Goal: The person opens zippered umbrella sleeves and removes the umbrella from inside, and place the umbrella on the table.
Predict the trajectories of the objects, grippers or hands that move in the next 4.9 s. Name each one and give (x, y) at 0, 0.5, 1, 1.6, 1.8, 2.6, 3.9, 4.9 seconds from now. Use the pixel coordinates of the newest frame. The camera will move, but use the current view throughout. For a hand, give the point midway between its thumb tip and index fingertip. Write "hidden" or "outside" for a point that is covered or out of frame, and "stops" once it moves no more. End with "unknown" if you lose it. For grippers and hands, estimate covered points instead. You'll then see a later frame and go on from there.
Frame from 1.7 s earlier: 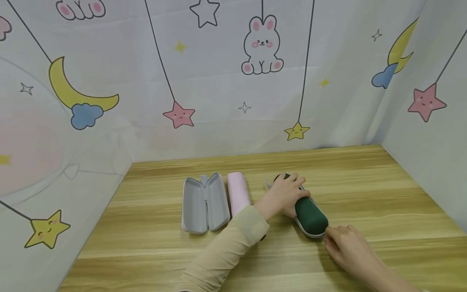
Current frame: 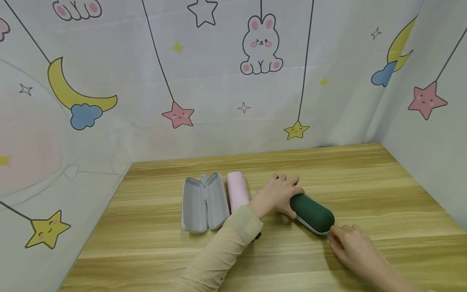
right hand: (325, 238) (324, 238) (326, 236) (324, 233) (326, 231) (324, 231) (318, 229) (308, 225)

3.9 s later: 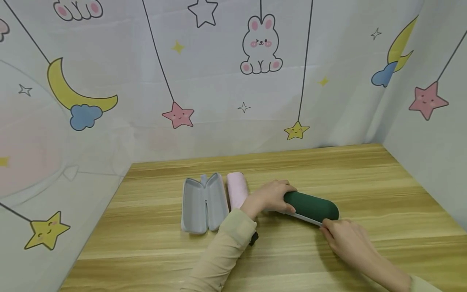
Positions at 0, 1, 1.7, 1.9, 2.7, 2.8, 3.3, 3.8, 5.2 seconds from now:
right hand: (319, 230) (309, 226) (302, 224) (301, 223) (296, 222) (295, 222) (292, 221) (291, 225) (319, 199)

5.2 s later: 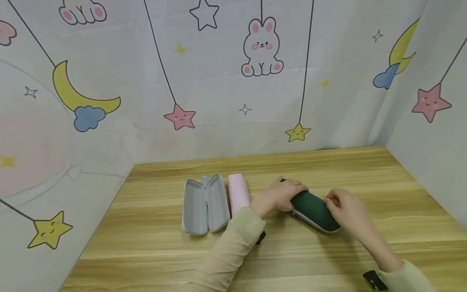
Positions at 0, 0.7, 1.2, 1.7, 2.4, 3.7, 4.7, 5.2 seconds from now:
left hand: (296, 197) (301, 197) (306, 195) (309, 193) (308, 195) (295, 195) (286, 198) (284, 201)
right hand: (319, 201) (319, 198) (321, 197) (322, 198) (323, 199) (322, 199) (318, 189) (314, 186)

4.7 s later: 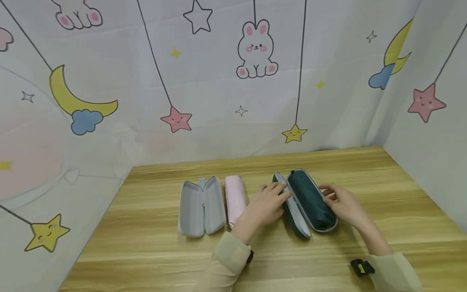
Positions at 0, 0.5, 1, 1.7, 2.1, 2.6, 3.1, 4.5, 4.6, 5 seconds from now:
dark green folded umbrella: (312, 200) (312, 200) (309, 200) (307, 198) (308, 198) (310, 199) (310, 201) (318, 188) (322, 188) (326, 190)
left hand: (282, 200) (280, 203) (279, 205) (276, 206) (274, 206) (273, 207) stops
right hand: (314, 192) (310, 189) (304, 193) (300, 197) (302, 199) (302, 199) (303, 198) (313, 186) (316, 185) (321, 186)

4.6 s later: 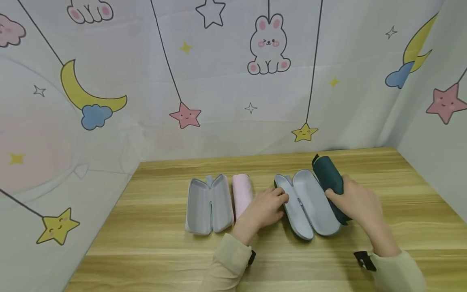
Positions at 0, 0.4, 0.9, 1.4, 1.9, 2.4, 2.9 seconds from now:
dark green folded umbrella: (334, 190) (339, 192) (340, 194) (343, 198) stops
right hand: (328, 186) (332, 188) (336, 191) stops

